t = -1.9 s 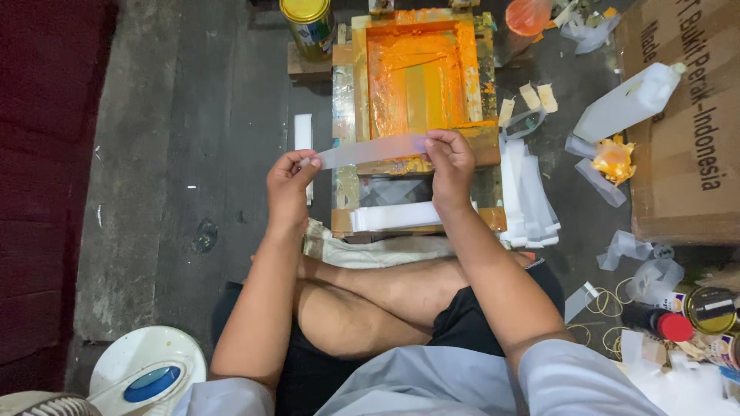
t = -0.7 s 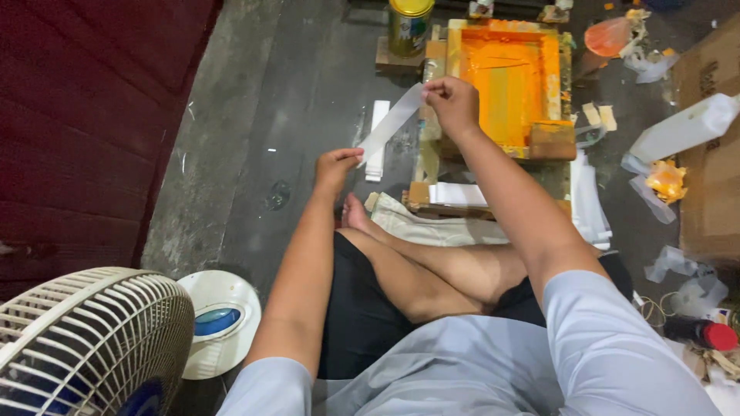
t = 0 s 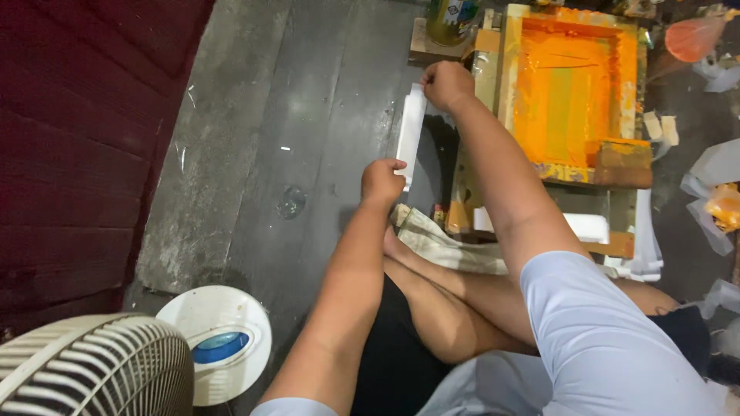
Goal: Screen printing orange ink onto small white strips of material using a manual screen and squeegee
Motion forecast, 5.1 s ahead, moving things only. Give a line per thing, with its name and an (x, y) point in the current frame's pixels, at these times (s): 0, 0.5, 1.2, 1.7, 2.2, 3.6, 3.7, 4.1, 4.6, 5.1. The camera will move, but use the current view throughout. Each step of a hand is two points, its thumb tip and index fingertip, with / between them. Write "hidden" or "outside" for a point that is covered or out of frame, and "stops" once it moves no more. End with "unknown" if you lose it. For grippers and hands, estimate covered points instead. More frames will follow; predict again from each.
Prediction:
translucent white strip: hidden hidden hidden hidden (575, 241) (554, 226) (557, 222) (571, 202) (590, 178) (575, 186)
left hand: (395, 180)/(404, 164) (404, 178)/(407, 162) (408, 176)/(407, 163) (418, 154)/(405, 142) (527, 216)/(523, 195) (535, 239)/(531, 211) (537, 236)/(538, 208) (501, 202)/(502, 178) (510, 186)/(505, 175) (535, 196)/(529, 189)
right hand: (427, 86)/(422, 85) (433, 94)/(421, 95) (431, 103)/(419, 91) (426, 115)/(417, 99) (619, 247)/(619, 223) (578, 245)/(571, 213) (580, 240)/(577, 210) (615, 230)/(616, 194) (671, 192)/(627, 155) (551, 190)/(550, 181)

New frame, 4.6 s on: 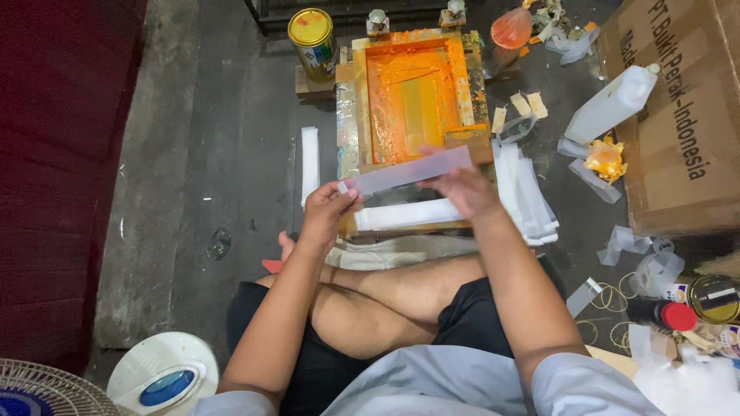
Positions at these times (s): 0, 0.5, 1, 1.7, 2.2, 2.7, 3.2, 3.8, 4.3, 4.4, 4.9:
translucent white strip: (405, 172) (404, 181) (381, 171) (372, 166) (376, 166) (378, 165) (381, 166) (384, 166) (384, 164) (389, 165) (408, 179)
left hand: (355, 192)/(353, 184) (374, 196)/(371, 191) (334, 182)/(333, 175) (326, 179)/(322, 173) (328, 179)/(324, 174) (326, 182)/(324, 181) (326, 187)/(332, 171) (335, 180)/(329, 170) (336, 179)/(329, 174) (336, 180)/(330, 176) (352, 188)/(345, 183)
right hand: (451, 170)/(425, 148) (384, 188)/(387, 180) (407, 168)/(410, 167) (420, 160)/(417, 159) (426, 159)/(428, 152) (431, 160)/(432, 154) (439, 162)/(439, 155) (434, 156)/(439, 151) (432, 156)/(437, 143) (429, 158)/(432, 147) (407, 176)/(397, 159)

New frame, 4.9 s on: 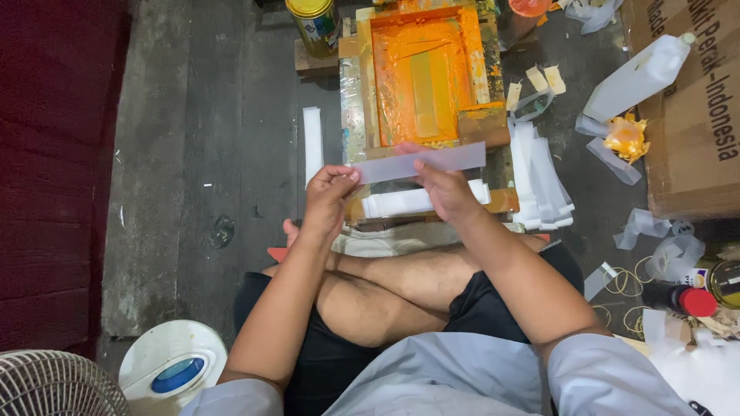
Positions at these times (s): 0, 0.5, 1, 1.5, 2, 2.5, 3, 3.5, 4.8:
translucent white strip: (416, 164) (437, 186) (435, 185) (412, 184) (374, 176) (346, 171) (359, 158) (355, 164) (407, 122)
wooden printing screen with orange ink: (422, 77) (422, 77) (422, 77) (422, 77) (422, 77) (422, 77) (422, 77) (421, 77) (428, 18)
left hand: (356, 174)/(348, 169) (384, 191)/(373, 185) (386, 192)/(370, 174) (363, 181)/(350, 164) (334, 173)/(323, 159) (310, 169)/(297, 158) (313, 163)/(303, 154) (317, 164)/(309, 153) (403, 154)/(402, 135)
right hand: (415, 162)/(405, 143) (385, 183)/(373, 161) (384, 181)/(371, 169) (389, 177)/(373, 160) (391, 175)/(376, 159) (392, 174)/(379, 159) (407, 161)/(405, 150) (442, 167)/(447, 110) (455, 64)/(473, 40)

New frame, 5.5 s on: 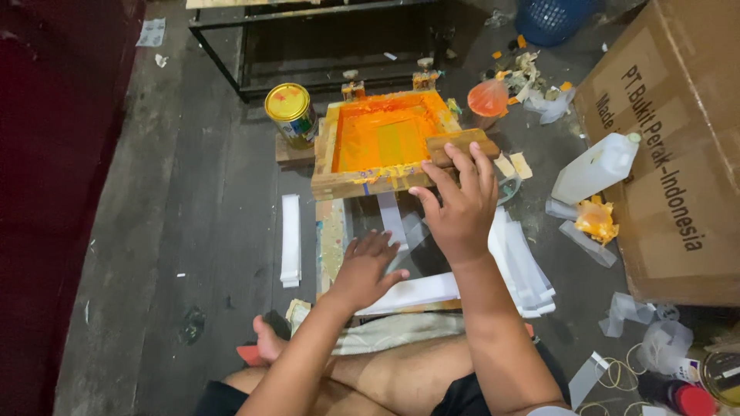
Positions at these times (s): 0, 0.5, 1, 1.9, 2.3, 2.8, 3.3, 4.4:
wooden printing screen with orange ink: (388, 141) (387, 142) (387, 141) (386, 142) (387, 144) (385, 148) (387, 160) (391, 175)
left hand: (406, 274)/(398, 246) (417, 282)/(397, 244) (415, 281)/(398, 241) (415, 278)/(400, 243) (390, 255)/(355, 223) (373, 245)/(325, 211) (373, 243)/(328, 208) (369, 257)/(354, 205)
right hand: (411, 186)/(425, 167) (411, 189)/(423, 170) (412, 189)/(424, 169) (411, 191)/(424, 171) (412, 195)/(438, 160) (413, 203)/(434, 164) (413, 223)/(422, 176) (416, 257)/(412, 201)

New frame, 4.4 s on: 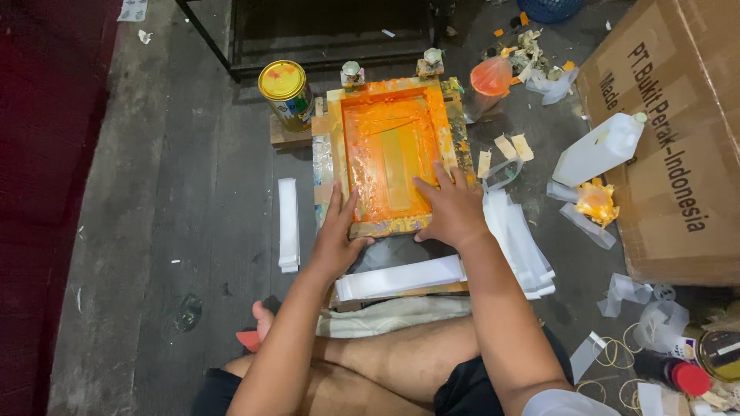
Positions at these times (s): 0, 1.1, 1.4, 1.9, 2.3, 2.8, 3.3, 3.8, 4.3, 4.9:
wooden squeegee: (453, 185) (421, 187) (388, 151) (355, 134) (347, 188) (345, 128) (340, 164) (327, 186) (356, 149) (322, 173)
left hand: (371, 240)/(356, 186) (384, 243)/(373, 213) (386, 246)/(376, 211) (388, 243)/(374, 207) (388, 234)/(364, 189) (387, 228)/(361, 186) (387, 228)/(360, 186) (388, 231)/(361, 187) (387, 235)/(361, 186) (384, 253)/(363, 189)
right hand: (420, 240)/(415, 182) (418, 191)/(411, 165) (411, 167)/(404, 163) (377, 161)/(376, 144) (396, 216)/(391, 214) (390, 146)/(377, 127) (395, 187)/(377, 160) (397, 196)/(395, 199) (391, 177)/(381, 140) (389, 182)/(384, 181)

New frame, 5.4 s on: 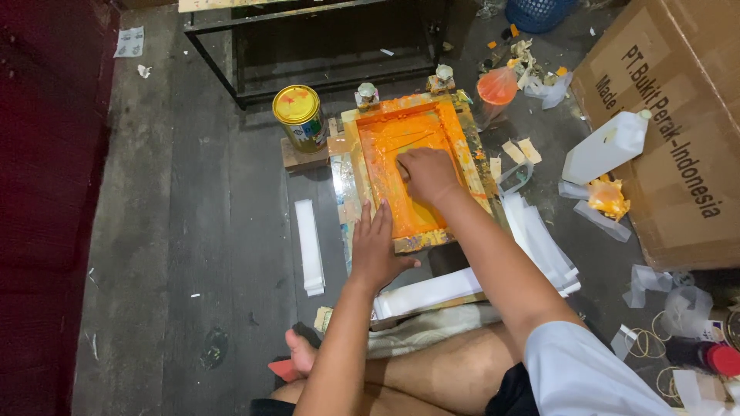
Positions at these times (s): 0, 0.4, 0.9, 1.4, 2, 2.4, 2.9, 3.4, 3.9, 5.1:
translucent white strip: hidden hidden hidden hidden hidden hidden hidden hidden (440, 242) (435, 225)
wooden printing screen with orange ink: (412, 170) (412, 170) (412, 170) (412, 170) (412, 170) (412, 170) (416, 172) (415, 169) (413, 161) (422, 148)
wooden squeegee: (413, 166) (436, 222) (410, 157) (428, 223) (410, 171) (447, 249) (547, 218) (561, 233) (647, 214) (647, 214)
left hand: (418, 265)/(386, 201) (418, 269)/(387, 202) (419, 266)/(385, 201) (419, 267)/(385, 201) (419, 267)/(385, 201) (418, 270)/(386, 204) (408, 259)/(374, 202) (409, 260)/(355, 201) (410, 239)/(350, 203) (402, 259)/(404, 246)
right hand: (412, 186)/(408, 177) (425, 231)/(423, 227) (406, 170)/(401, 168) (429, 232)/(423, 231) (405, 178)/(396, 165) (438, 245)/(419, 234) (498, 218)/(473, 190) (478, 241)/(464, 206) (485, 227)/(475, 190) (489, 196)/(508, 161)

